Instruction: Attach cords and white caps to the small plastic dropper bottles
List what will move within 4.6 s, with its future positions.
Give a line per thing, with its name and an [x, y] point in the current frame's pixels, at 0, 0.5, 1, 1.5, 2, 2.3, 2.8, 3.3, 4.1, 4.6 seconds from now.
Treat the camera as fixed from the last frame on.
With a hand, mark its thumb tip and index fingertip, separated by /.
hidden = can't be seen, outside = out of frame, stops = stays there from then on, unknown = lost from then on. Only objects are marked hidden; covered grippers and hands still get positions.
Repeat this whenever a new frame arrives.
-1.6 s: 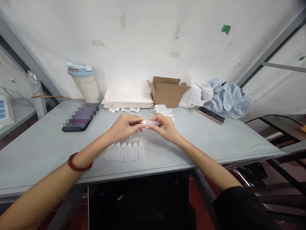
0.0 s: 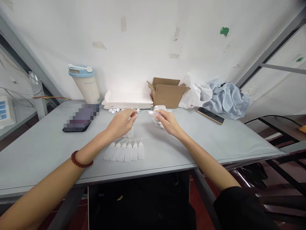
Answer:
small translucent dropper bottle with cord: [156, 115] [163, 108] [163, 108] [162, 108] hidden hidden hidden hidden hidden hidden
small translucent dropper bottle with cord: [141, 151] [141, 151] [141, 151] [141, 151] [141, 151] [141, 151] [147, 149] [148, 132] stops
small white cap: hidden hidden hidden hidden [121, 110] [130, 114] [134, 116] [144, 122] [145, 125] hidden
left hand: [137, 116]/[138, 115] [110, 112]/[113, 110] [113, 115]/[117, 114] [110, 118]/[115, 117] [123, 112]/[122, 108] [132, 114]/[133, 112] [136, 117]/[138, 116] [146, 123]/[145, 123] [147, 125]/[145, 126] [146, 127]/[144, 128]
right hand: [155, 114]/[152, 117] [169, 107]/[163, 103] [168, 109]/[163, 107] [168, 109]/[163, 106] [161, 114]/[160, 117] [140, 149]/[154, 148] [142, 147]/[154, 149] [145, 132]/[152, 133] [146, 131]/[149, 129] [144, 133]/[146, 130]

